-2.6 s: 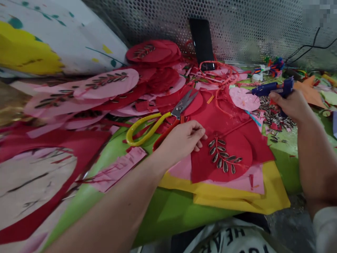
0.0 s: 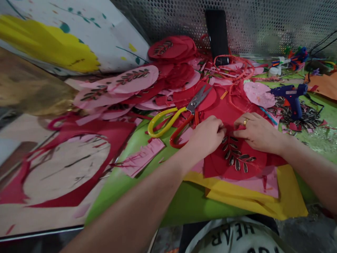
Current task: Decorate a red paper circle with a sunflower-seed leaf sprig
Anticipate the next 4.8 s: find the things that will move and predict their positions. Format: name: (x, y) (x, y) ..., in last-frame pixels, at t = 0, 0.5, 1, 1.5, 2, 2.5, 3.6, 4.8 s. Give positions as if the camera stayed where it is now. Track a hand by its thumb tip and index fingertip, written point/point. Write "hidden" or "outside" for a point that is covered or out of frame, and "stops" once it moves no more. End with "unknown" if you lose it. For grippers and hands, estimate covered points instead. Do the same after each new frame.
long thin red paper string: (230, 131) (230, 131) (230, 132) (230, 131) (236, 130) (241, 129) hidden hidden
left hand: (223, 129)/(221, 133) (214, 131)/(222, 130) (216, 137)/(226, 138) (215, 137)/(226, 137) (216, 137)/(227, 137) (209, 129)/(217, 121) (223, 127)/(224, 100) (233, 131)/(227, 108)
right hand: (242, 134)/(229, 136) (241, 134)/(229, 136) (242, 132)/(228, 134) (244, 131)/(231, 133) (242, 129)/(228, 130) (251, 119)/(239, 110) (241, 122)/(235, 114) (238, 130)/(232, 108)

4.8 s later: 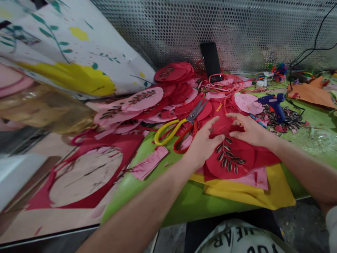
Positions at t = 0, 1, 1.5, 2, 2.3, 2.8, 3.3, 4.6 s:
red paper circle with seed sprig: (231, 153) (230, 153) (230, 154) (215, 135) (211, 131) (219, 119) (207, 115) (221, 137)
long thin red paper string: hidden hidden (233, 119) (227, 106) (219, 102) (221, 96) (207, 92) (234, 123)
left hand: (225, 135)/(220, 117) (224, 138)/(219, 116) (227, 137)/(219, 117) (207, 122)/(197, 105) (203, 119)/(191, 102) (202, 113)/(205, 107) (202, 120)/(201, 108) (226, 145)/(221, 153)
right hand: (230, 134)/(224, 116) (229, 133)/(225, 115) (237, 116)/(236, 103) (266, 95)/(265, 91) (245, 111)/(247, 112) (234, 118)/(239, 123) (249, 107)/(254, 109) (218, 85)/(222, 83)

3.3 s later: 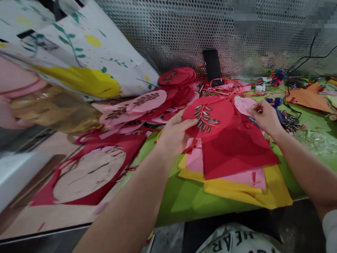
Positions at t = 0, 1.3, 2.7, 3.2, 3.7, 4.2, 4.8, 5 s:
blue hot glue gun: (274, 103) (274, 103) (274, 103) (274, 103) (267, 109) (256, 121) (243, 136) (241, 137)
red paper circle with seed sprig: (207, 117) (221, 139) stops
long thin red paper string: (208, 96) (232, 125) stops
small red tassel with orange band: hidden hidden (221, 128) (246, 162) hidden hidden hidden hidden
left hand: (204, 122)/(203, 111) (226, 146)/(221, 153) (219, 133)/(219, 132) (232, 163)/(237, 165) (231, 175)/(238, 172) (240, 176)/(241, 176) (240, 178)/(243, 180) (240, 179)/(243, 182)
right hand: (248, 110)/(253, 112) (219, 89)/(222, 87) (220, 122)/(223, 123) (273, 111)/(282, 105) unknown

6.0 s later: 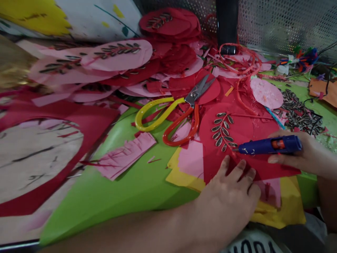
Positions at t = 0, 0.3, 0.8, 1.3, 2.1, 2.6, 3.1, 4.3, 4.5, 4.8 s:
blue hot glue gun: (272, 145) (273, 146) (274, 143) (272, 144) (273, 145) (285, 139) (308, 94) (301, 99) stops
red paper circle with seed sprig: (227, 131) (227, 131) (227, 131) (227, 131) (227, 131) (227, 131) (227, 131) (227, 131) (227, 131) (235, 131)
small red tassel with orange band: hidden hidden hidden hidden hidden hidden hidden (259, 135) (249, 137) (239, 145)
left hand: (255, 192)/(254, 190) (255, 190)/(254, 188) (254, 190)/(253, 189) (255, 191)/(253, 190) (255, 191)/(254, 189) (253, 192)/(253, 189) (244, 184)/(250, 183) (245, 141)/(246, 145) (221, 121)/(229, 120) (221, 129)/(225, 129)
right hand: (269, 162)/(268, 150) (270, 164)/(267, 151) (269, 161)/(268, 149) (268, 161)/(267, 150) (270, 162)/(267, 149) (279, 158)/(277, 142) (297, 97)/(295, 100) (260, 141)/(259, 141) (256, 142)/(252, 141) (248, 149)/(244, 151)

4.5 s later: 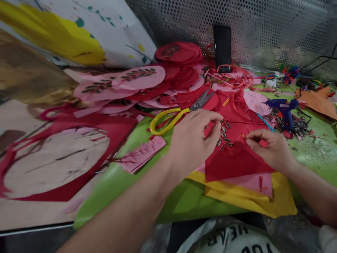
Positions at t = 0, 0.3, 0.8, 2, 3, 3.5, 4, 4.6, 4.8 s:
small red tassel with orange band: (242, 137) (236, 145) (233, 147) (234, 147) (232, 148) (231, 147) hidden hidden hidden
left hand: (217, 123)/(223, 123) (218, 131)/(222, 132) (219, 139)/(219, 141) (225, 143)/(223, 141) (223, 143)/(222, 138) (224, 140)/(221, 139) (220, 138)/(219, 138) stops
right hand: (247, 141)/(244, 141) (241, 147)/(238, 149) (236, 152)/(234, 154) (240, 150)/(234, 150) (240, 151)/(230, 151) (240, 151)/(229, 150) (239, 149)/(228, 149) (238, 150)/(229, 150) (238, 151)/(230, 152)

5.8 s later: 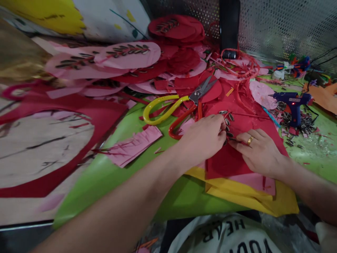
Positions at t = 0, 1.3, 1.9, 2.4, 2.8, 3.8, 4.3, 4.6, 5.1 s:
red paper circle with seed sprig: (235, 125) (232, 128) (230, 104) (238, 118) (267, 98) (256, 103) (257, 102) (256, 103) (255, 103)
long thin red paper string: (250, 116) (250, 116) (252, 83) (276, 101) (311, 103) (300, 106) stops
small red tassel with orange band: hidden (235, 142) (236, 123) (241, 143) (250, 125) (243, 132) stops
left hand: (221, 131)/(222, 132) (216, 114)/(213, 117) (208, 85)/(200, 91) (223, 91)/(209, 94) (253, 128)/(241, 120) (250, 128)/(243, 120) (248, 129)/(241, 125) (247, 129)/(241, 125) (248, 129)/(243, 123)
right hand: (242, 147)/(230, 144) (251, 120)/(244, 111) (260, 109)/(261, 95) (256, 127)/(251, 124) (275, 117)/(265, 112) (267, 125)/(259, 119) (267, 123)/(258, 120) (267, 123)/(259, 118) (265, 123)/(258, 119)

